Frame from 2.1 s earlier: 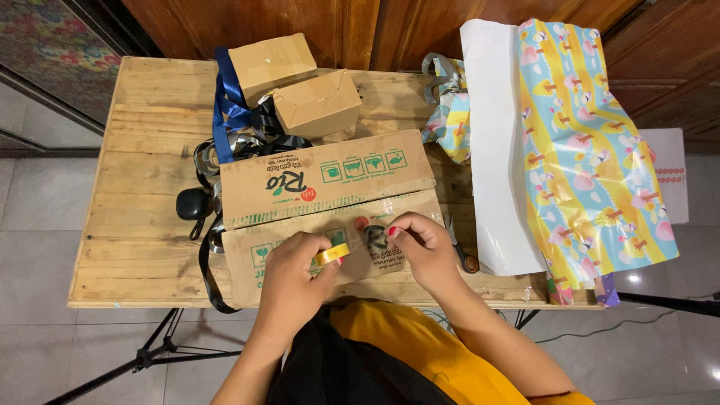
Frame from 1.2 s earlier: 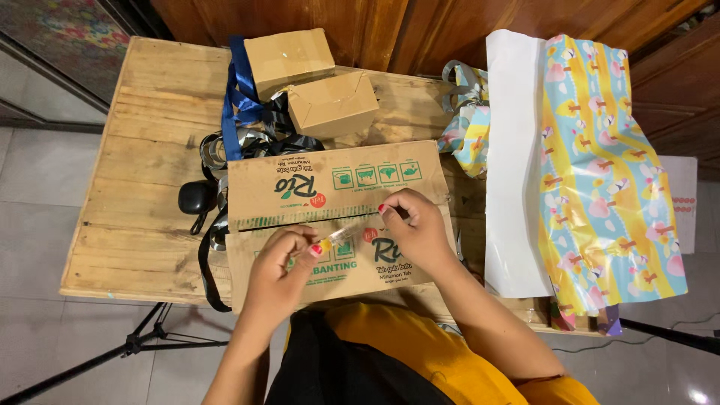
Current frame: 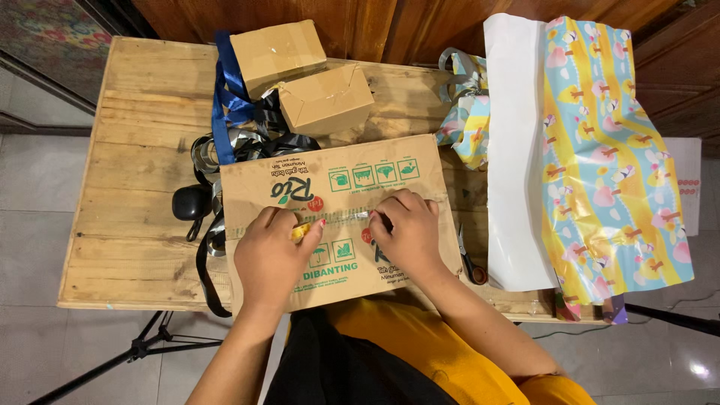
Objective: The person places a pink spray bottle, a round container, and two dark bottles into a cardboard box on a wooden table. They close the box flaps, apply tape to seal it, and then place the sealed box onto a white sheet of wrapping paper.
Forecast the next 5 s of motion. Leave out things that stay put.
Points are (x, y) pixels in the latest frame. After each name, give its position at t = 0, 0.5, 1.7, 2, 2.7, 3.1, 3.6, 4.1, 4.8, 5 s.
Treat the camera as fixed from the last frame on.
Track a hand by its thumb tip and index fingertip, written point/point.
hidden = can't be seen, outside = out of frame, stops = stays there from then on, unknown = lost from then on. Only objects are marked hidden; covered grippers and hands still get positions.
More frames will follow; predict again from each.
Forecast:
right hand: (376, 217)/(379, 216) (368, 213)/(376, 212) (371, 226)/(367, 210) (356, 247)/(341, 222) (354, 247)/(339, 223) (352, 248)/(344, 220) (369, 243)/(374, 215) (376, 242)/(385, 203) (355, 248)/(343, 220) (349, 239)/(335, 214)

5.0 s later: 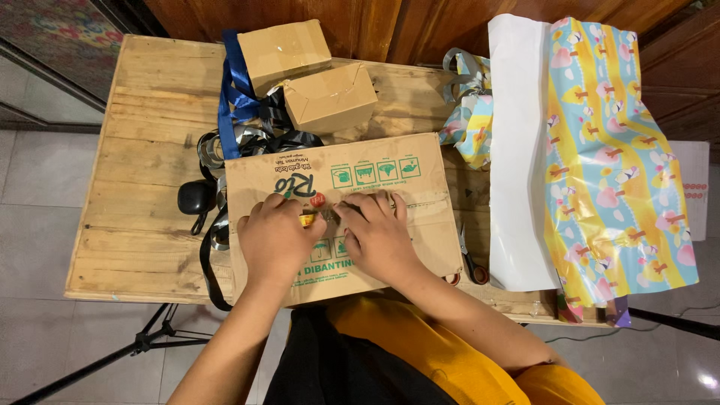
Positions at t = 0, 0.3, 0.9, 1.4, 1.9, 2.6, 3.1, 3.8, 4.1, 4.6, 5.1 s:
Rio cardboard box: (339, 215) (337, 214) (335, 214) (337, 214) (338, 215) (340, 215) (339, 216) (354, 215) (353, 210) stops
roll of clear tape: (307, 219) (294, 212) (293, 212) (307, 223) (297, 228) (293, 231) (299, 228) (307, 225) (300, 227) (291, 222) (291, 224)
black and orange scissors: (467, 260) (467, 260) (467, 260) (467, 260) (467, 260) (467, 260) (467, 260) (478, 265) (475, 266) (470, 285) (334, 265)
right hand: (352, 235)/(339, 209) (350, 233)/(343, 206) (350, 232)/(344, 211) (340, 243)/(330, 222) (338, 243)/(331, 221) (331, 230)/(321, 211) (324, 223)/(316, 210) (469, 282)/(475, 275) (461, 276)/(482, 269) (463, 301)/(473, 292) (334, 272)/(333, 279)

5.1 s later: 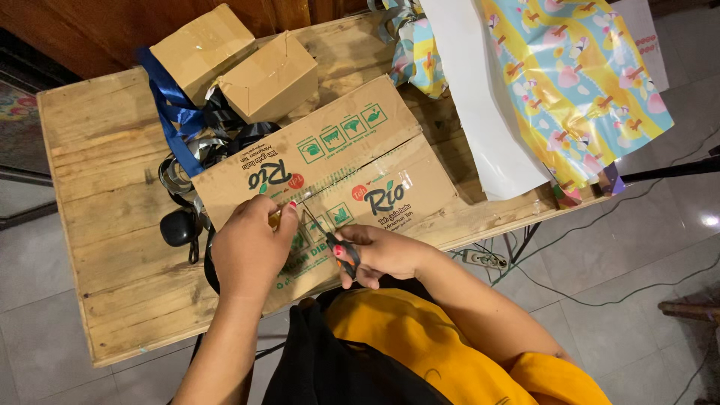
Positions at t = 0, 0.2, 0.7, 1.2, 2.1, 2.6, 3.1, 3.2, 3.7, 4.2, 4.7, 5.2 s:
Rio cardboard box: (326, 187) (326, 186) (327, 185) (327, 186) (327, 186) (327, 186) (321, 191) (319, 193) (322, 191) (327, 190) (327, 191) (340, 194)
roll of clear tape: (276, 217) (275, 216) (264, 222) (184, 229) (163, 257) (167, 266) (167, 274) stops
black and orange scissors: (333, 242) (327, 236) (326, 244) (338, 212) (380, 147) (453, 134) (426, 140) (423, 143) (428, 146) stops
left hand: (289, 207)/(274, 212) (289, 205)/(274, 211) (276, 216)/(265, 224) (188, 236)/(176, 239) (172, 262)/(160, 263) (173, 267)/(153, 266) (232, 244)/(216, 242) (226, 246)/(214, 244) (219, 245)/(202, 240) (241, 245)/(229, 236) (238, 244)/(228, 238) (266, 233)/(249, 223)
right hand: (336, 248)/(337, 256) (327, 243)/(329, 247) (331, 263)/(328, 260) (339, 231)/(341, 203) (379, 168)/(385, 144) (462, 155)/(456, 141) (438, 149)/(436, 146) (439, 149)/(435, 145) (443, 145)/(438, 145) (441, 147)/(440, 140) (437, 147)/(438, 135) (443, 160)/(440, 144)

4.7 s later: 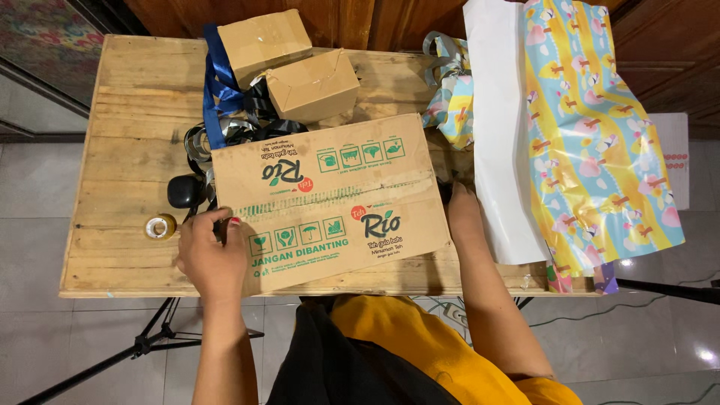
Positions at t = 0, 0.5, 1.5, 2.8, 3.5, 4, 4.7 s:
Rio cardboard box: (331, 200) (340, 206) (342, 214) hidden hidden hidden hidden
patterned wrapping paper sheet with white back: (568, 133) (568, 133) (583, 156) (512, 187) (280, 144) (287, 182) (287, 182)
left hand: (233, 222)/(225, 214) (260, 220)/(247, 206) (388, 214)/(380, 200) (236, 269)/(262, 245) (116, 284)/(150, 238) (94, 334)/(119, 263) (191, 274)/(218, 256)
right hand: (452, 191)/(457, 181) (452, 205)/(455, 190) outside outside (467, 193)/(468, 186) (455, 193)/(438, 180) (455, 205)/(428, 198)

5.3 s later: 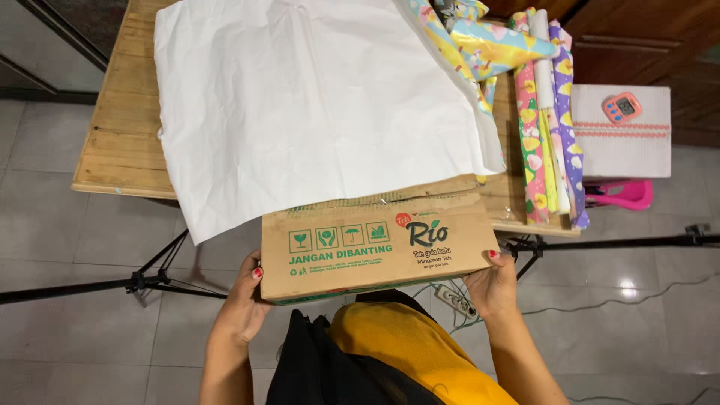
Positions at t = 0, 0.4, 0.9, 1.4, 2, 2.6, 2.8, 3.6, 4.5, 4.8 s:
Rio cardboard box: (377, 239) (394, 302) (378, 269) (327, 110) (325, 104) (325, 108) (324, 106) (330, 110) (308, 93) (306, 99)
patterned wrapping paper sheet with white back: (321, 101) (321, 101) (321, 101) (321, 101) (321, 101) (321, 101) (321, 101) (296, 94) (293, 99) (271, 97)
black and silver ribbon: (215, 138) (215, 138) (215, 138) (215, 138) (215, 138) (215, 138) (215, 138) (215, 138) (199, 138) (196, 142)
left hand: (260, 266)/(271, 250) (277, 335)/(288, 303) (256, 304)/(272, 270) (212, 180)/(224, 157) (221, 175)/(231, 156) (217, 159)/(232, 143) (217, 157)/(230, 142) (215, 147)/(217, 146) (233, 132)/(233, 127) (231, 136)/(249, 137)
right hand: (492, 251)/(468, 229) (509, 364)/(488, 325) (497, 340)/(483, 300) (452, 157)/(440, 131) (433, 131)/(417, 118) (431, 149)/(416, 137) (434, 145)/(418, 131) (437, 139)/(424, 126) (282, 203)/(283, 137) (269, 196)/(265, 132)

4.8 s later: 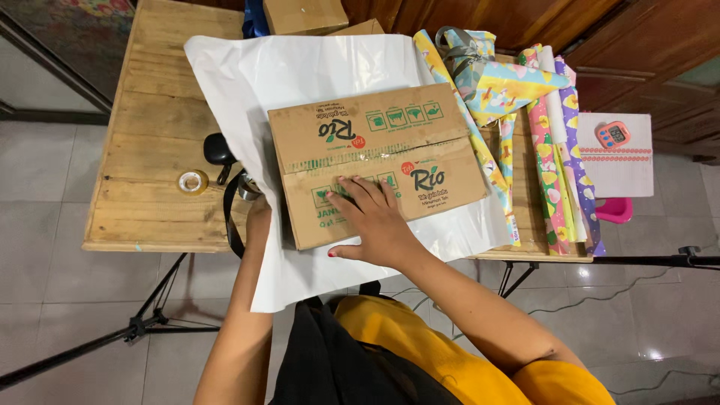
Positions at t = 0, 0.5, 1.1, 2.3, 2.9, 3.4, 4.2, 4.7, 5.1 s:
patterned wrapping paper sheet with white back: (354, 166) (354, 166) (354, 166) (354, 166) (346, 162) (342, 162) (331, 162) stops
black and silver ribbon: (240, 197) hidden hidden (178, 125) (193, 154) stops
left hand: (276, 189)/(289, 186) (269, 197)/(283, 196) (244, 178)/(250, 182) (184, 139)/(152, 122) (342, 171)/(321, 128) (427, 201)/(400, 157) (429, 201)/(401, 159) (373, 182)/(346, 152) (293, 181)/(272, 155)
right hand: (333, 256)/(331, 195) (360, 238)/(384, 177) (345, 234)/(364, 185) (344, 235)/(365, 184) (487, 177)/(497, 150) (479, 190)/(494, 153) (476, 152)/(475, 162) (500, 156)/(518, 131) (445, 168)/(455, 144)

